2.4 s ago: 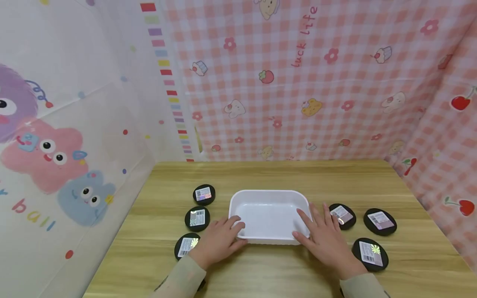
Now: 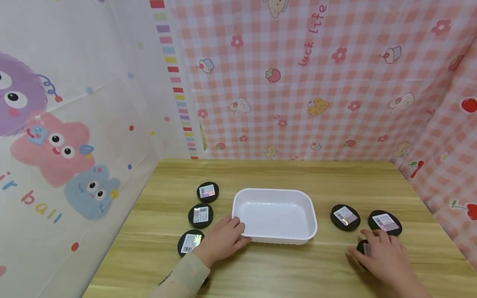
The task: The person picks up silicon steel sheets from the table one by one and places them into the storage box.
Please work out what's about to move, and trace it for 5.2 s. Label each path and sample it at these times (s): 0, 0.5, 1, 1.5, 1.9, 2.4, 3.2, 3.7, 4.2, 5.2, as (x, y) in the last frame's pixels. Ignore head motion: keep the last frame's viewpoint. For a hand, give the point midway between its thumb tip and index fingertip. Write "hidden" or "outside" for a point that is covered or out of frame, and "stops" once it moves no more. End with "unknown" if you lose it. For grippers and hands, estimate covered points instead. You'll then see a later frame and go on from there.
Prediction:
black round disc with barcode label: (370, 251) (370, 251) (372, 253) (371, 254) (369, 253) (364, 248) (351, 236) (341, 228) (334, 222) (322, 214)
right hand: (347, 235) (350, 240) (354, 244) (356, 247) (357, 246) (354, 241) (341, 231) (332, 223) (324, 217) (313, 210)

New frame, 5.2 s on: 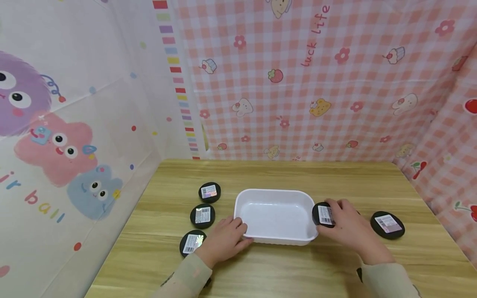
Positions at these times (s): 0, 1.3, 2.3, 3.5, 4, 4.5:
black round disc with barcode label: (325, 215) (307, 208) (293, 204) (275, 201) (272, 202) (270, 203)
right hand: (316, 210) (298, 203) (284, 200) (267, 199) (265, 200) (263, 201)

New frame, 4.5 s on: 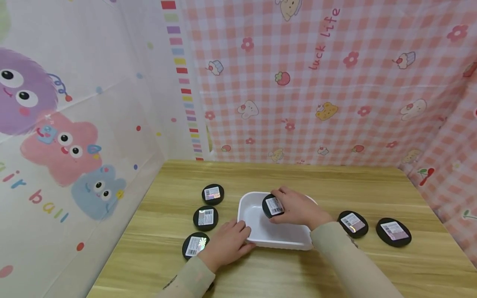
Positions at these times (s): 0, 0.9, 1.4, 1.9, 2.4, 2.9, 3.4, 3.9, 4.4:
black round disc with barcode label: (274, 206) (269, 205) (263, 207) (260, 210) (258, 212) (258, 213) stops
right hand: (267, 204) (262, 205) (258, 206) (255, 208) (253, 211) (253, 213) (252, 215) stops

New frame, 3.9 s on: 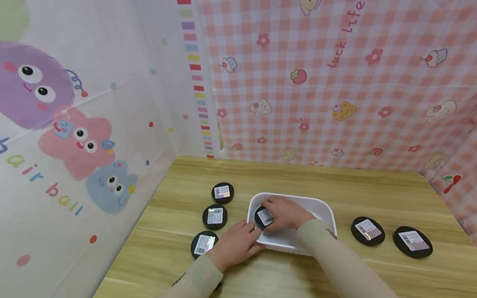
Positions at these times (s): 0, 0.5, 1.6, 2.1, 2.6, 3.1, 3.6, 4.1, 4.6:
right hand: (261, 216) (260, 216) (260, 218) (259, 218) (260, 210) (268, 206) (273, 211) (278, 212) (283, 214)

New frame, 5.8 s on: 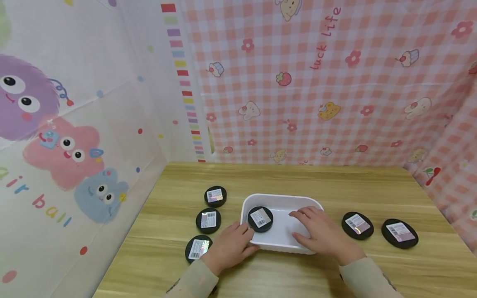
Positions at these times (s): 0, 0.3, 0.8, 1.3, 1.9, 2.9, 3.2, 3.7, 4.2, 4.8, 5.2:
right hand: (287, 221) (292, 220) (298, 220) (302, 219) (308, 219) (319, 217) (323, 216) (330, 214) (336, 214) (341, 213) (344, 216)

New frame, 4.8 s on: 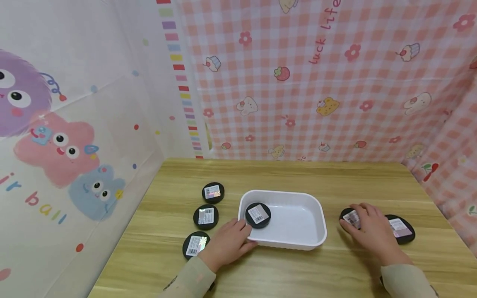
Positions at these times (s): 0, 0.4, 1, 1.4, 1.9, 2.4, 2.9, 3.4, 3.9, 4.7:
black round disc with barcode label: (353, 220) (353, 220) (353, 221) (353, 221) (353, 221) (353, 221) (352, 219) (352, 213) (350, 209) (344, 205)
right hand: (339, 210) (342, 213) (342, 214) (343, 215) (343, 216) (343, 215) (343, 212) (342, 209) (341, 203) (335, 199)

